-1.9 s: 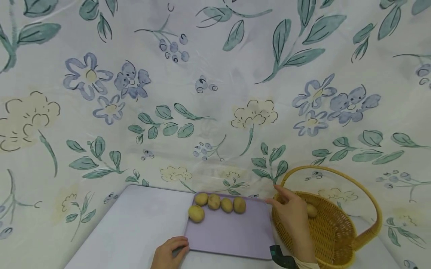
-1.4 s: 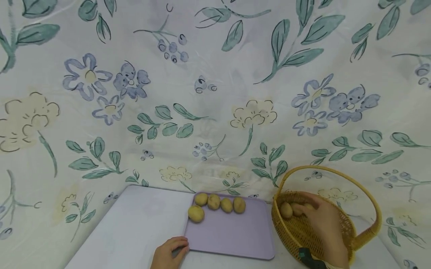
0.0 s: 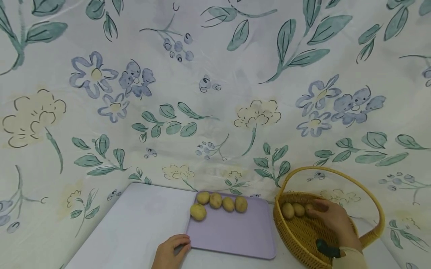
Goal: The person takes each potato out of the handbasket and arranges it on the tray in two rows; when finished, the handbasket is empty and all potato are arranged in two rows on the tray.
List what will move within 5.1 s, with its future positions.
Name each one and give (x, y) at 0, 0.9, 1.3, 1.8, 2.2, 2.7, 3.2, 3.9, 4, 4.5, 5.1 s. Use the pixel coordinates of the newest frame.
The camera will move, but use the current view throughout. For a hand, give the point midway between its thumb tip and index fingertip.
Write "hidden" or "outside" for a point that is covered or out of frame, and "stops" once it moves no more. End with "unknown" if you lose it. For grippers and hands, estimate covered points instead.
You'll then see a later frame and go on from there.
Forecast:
small yellow-brown potato: (310, 210) (310, 210) (310, 210) (310, 210) (310, 210) (310, 210) (311, 204) (309, 201) (308, 201) (309, 206) (299, 205)
right hand: (306, 205) (304, 207) (303, 209) (303, 208) (302, 208) (302, 208) (303, 201) (302, 199) (303, 200) (304, 205) (293, 204)

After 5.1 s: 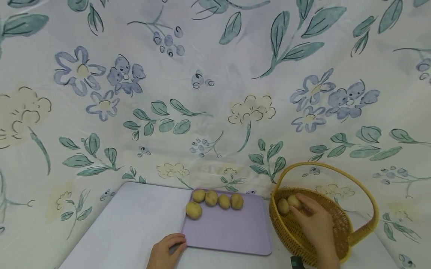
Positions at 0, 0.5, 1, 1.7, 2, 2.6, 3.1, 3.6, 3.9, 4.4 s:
small yellow-brown potato: (294, 202) (277, 199) (253, 197) (223, 200) (213, 201) (212, 204) (211, 206) (210, 209) stops
right hand: (289, 200) (271, 198) (246, 196) (216, 200) (208, 202) (205, 205) (204, 207) (203, 209) stops

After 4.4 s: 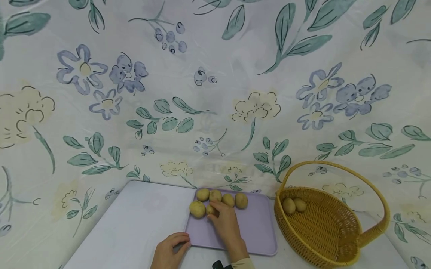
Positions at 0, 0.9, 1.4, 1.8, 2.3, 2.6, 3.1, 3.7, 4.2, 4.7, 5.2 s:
right hand: (204, 210) (205, 210) (204, 210) (209, 203) (232, 196) (260, 193) (294, 199) (297, 201) stops

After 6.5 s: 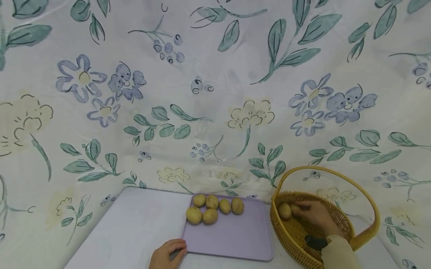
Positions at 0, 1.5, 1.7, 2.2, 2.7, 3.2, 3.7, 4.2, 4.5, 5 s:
small yellow-brown potato: (296, 210) (295, 198) (295, 198) (290, 195) (281, 197) (275, 200) (270, 206) (267, 210) (265, 211) (258, 211)
right hand: (289, 208) (289, 197) (288, 196) (285, 193) (276, 196) (269, 202) (265, 208) (261, 212) (258, 212) (250, 213)

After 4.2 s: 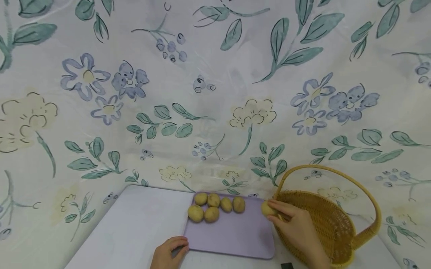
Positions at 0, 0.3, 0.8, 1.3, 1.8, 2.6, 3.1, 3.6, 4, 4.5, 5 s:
small yellow-brown potato: (269, 208) (266, 209) (259, 209) (243, 210) (233, 209) (229, 209) (226, 211) (226, 214) stops
right hand: (263, 210) (260, 210) (251, 211) (237, 211) (226, 211) (222, 210) (220, 211) (220, 215) stops

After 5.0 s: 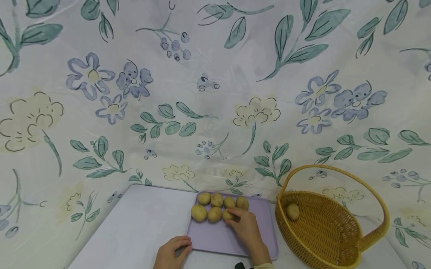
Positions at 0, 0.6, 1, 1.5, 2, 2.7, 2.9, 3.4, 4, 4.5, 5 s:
right hand: (222, 216) (223, 215) (227, 209) (233, 206) (260, 203) (291, 206) (294, 206) (293, 205) (289, 205) stops

